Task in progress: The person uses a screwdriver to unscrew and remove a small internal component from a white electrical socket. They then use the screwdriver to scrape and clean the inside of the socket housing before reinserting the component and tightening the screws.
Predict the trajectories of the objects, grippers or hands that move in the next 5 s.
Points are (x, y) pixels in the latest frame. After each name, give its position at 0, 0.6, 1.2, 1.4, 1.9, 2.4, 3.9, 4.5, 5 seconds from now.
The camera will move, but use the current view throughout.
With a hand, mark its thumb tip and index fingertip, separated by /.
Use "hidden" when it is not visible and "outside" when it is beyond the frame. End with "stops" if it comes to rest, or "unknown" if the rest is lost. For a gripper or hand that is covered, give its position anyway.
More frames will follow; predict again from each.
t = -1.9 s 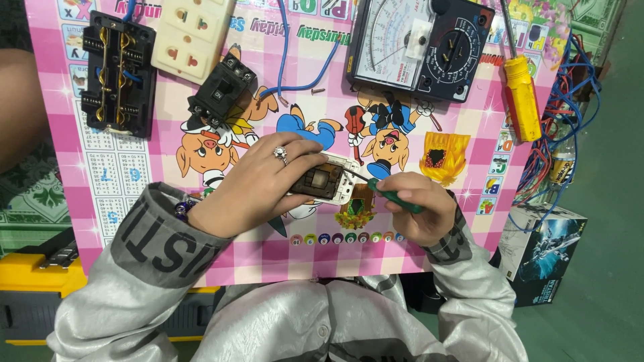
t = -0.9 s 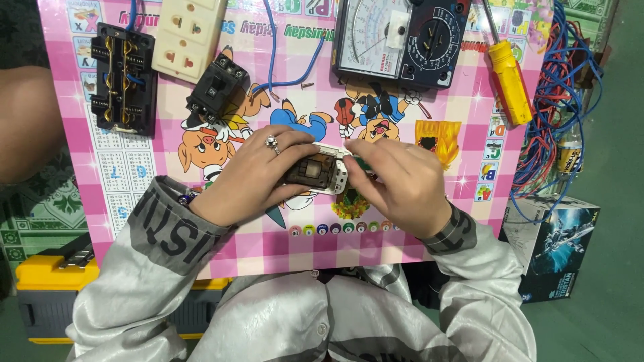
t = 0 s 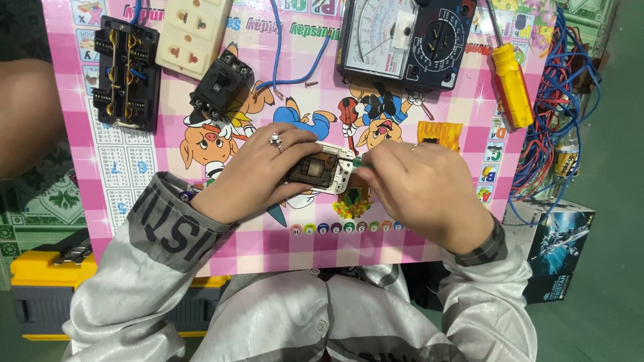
right hand: (359, 171)/(379, 169) (345, 160)/(386, 160) (359, 174)/(383, 177) (364, 177)/(376, 175) (380, 166)/(384, 162) (378, 168)/(380, 163) (354, 170)/(343, 161) (357, 171)/(365, 161) (359, 165)/(364, 155)

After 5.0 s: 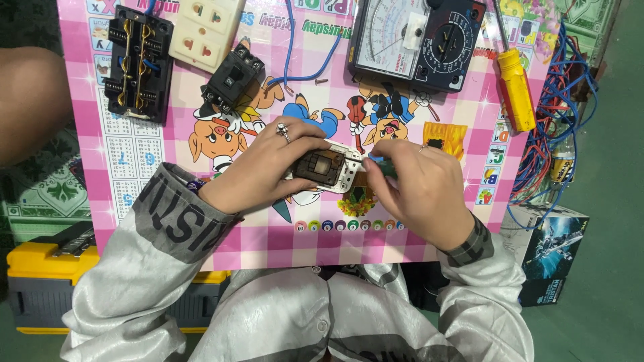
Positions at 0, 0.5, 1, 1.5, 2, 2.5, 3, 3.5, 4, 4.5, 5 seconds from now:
green-handled screwdriver: (380, 165) (414, 155) (362, 164) (365, 167) (366, 164) (364, 166) (365, 166) (377, 165) (496, 89) (499, 72) (463, 26)
right hand: (370, 162)/(375, 152) (405, 155)/(423, 139) (350, 165)/(347, 153) (349, 160)/(348, 158) (350, 160)/(349, 156) (347, 160)/(348, 156) (347, 159)/(349, 156) (354, 159)/(353, 155) (469, 67)/(471, 66) (474, 47)/(473, 43) (459, 33)/(479, 48)

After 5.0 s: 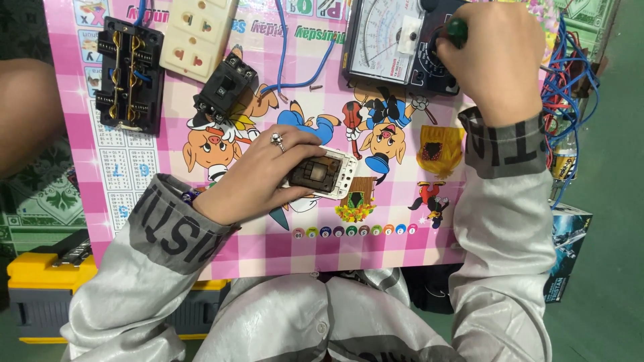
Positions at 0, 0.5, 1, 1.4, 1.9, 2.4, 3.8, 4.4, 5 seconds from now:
white electrical socket with brown back: (319, 172) (318, 174) (323, 175) (322, 173) (313, 169) (304, 160) (360, 221) stops
green-handled screwdriver: (456, 30) (421, 169) (382, 177) (385, 172) (393, 167) (393, 165) (410, 216) (401, 234) (408, 217)
left hand: (315, 189)/(324, 152) (313, 193)/(327, 158) (329, 206)/(326, 165) (319, 188)/(332, 165) (317, 188)/(327, 162) (306, 173)/(320, 147) (344, 229)/(363, 213) stops
right hand: (452, 37)/(472, 52) (399, 173)/(396, 167) (372, 179)/(367, 172) (370, 173)/(367, 169) (372, 171)/(370, 165) (373, 170)/(371, 164) (386, 214)/(383, 219) (393, 227)/(378, 228) (380, 230)/(374, 221)

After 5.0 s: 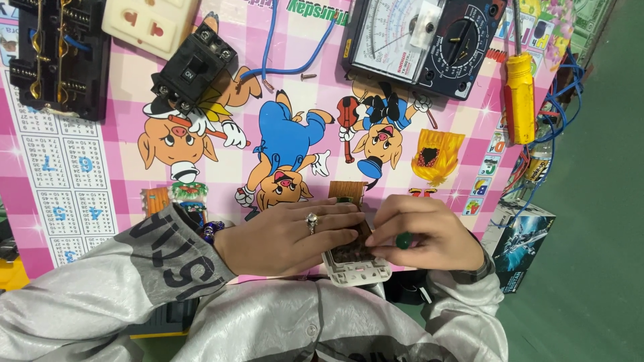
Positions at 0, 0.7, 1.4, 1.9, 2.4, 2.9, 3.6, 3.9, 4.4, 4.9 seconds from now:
white electrical socket with brown back: (352, 243) (354, 249) (347, 250) (356, 161) (390, 143) (384, 201) (418, 301) (424, 313) (419, 315) (345, 143)
green-handled screwdriver: (404, 240) (426, 213) (421, 208) (359, 200) (354, 172) (347, 140) (345, 157) (349, 160) (348, 165) (341, 172)
left hand: (332, 247)/(356, 234) (329, 248)/(356, 237) (337, 267)/(354, 266) (311, 224)/(395, 205) (358, 230)/(412, 177) (376, 220)/(438, 255) (407, 325)/(424, 327) (422, 359)/(438, 352) outside/(435, 359) (326, 202)/(379, 198)
right hand: (372, 251)/(367, 242) (410, 218)/(399, 210) (404, 214)/(391, 207) (365, 163)/(353, 178) (364, 120)/(309, 122) (350, 121)/(300, 149) (345, 123)/(325, 148) (348, 125)/(332, 152) (347, 123)/(328, 151) (340, 125)/(307, 143)

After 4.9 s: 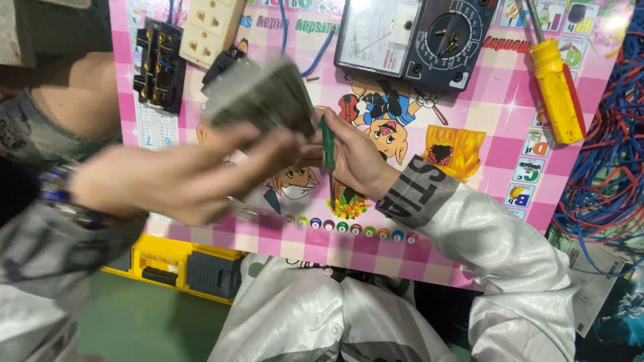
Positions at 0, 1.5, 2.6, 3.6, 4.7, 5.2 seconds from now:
white electrical socket with brown back: (262, 101) (288, 153) (310, 198) (298, 143) (274, 144) (278, 144)
green-handled screwdriver: (328, 156) (339, 137) (319, 125) hidden (326, 135) (323, 135)
left hand: (254, 149)/(298, 151) (274, 190)/(276, 158) (287, 212)/(295, 210) (278, 144)/(301, 132) (277, 156)/(310, 132) (280, 152)/(307, 133)
right hand: (327, 114)/(296, 127) (326, 114)/(322, 113) (306, 127)/(302, 123) (308, 138)/(309, 116) (314, 130)/(307, 120) (310, 128)/(302, 119)

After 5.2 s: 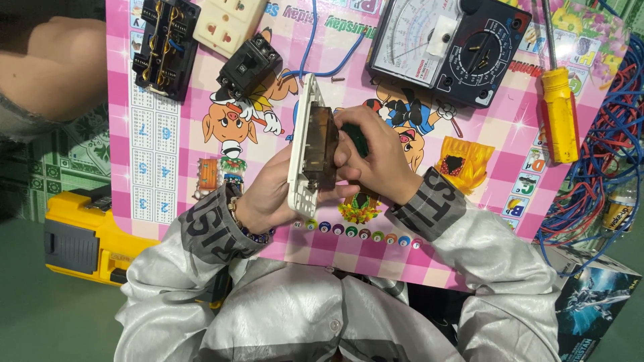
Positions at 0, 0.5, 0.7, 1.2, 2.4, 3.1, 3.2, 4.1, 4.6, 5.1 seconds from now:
white electrical socket with brown back: (312, 147) (327, 180) (341, 170) (332, 158) (346, 156) stops
green-handled screwdriver: (355, 141) (382, 141) (430, 152) (427, 158) (413, 167) (398, 189) (403, 185) (414, 175) (384, 185) (379, 186)
left hand: (315, 156)/(343, 138) (312, 198)/(318, 170) (326, 192)/(330, 195) (333, 196)/(329, 139) (332, 176)/(350, 137) (332, 177)/(348, 139) (335, 174)/(348, 139) stops
right hand: (342, 132)/(336, 123) (368, 133)/(367, 109) (412, 139)/(416, 117) (420, 166)/(451, 134) (410, 163)/(427, 166) (380, 175)/(413, 202) (393, 167)/(413, 186) (407, 156)/(418, 168) (370, 177)/(393, 189) (368, 190)/(377, 202)

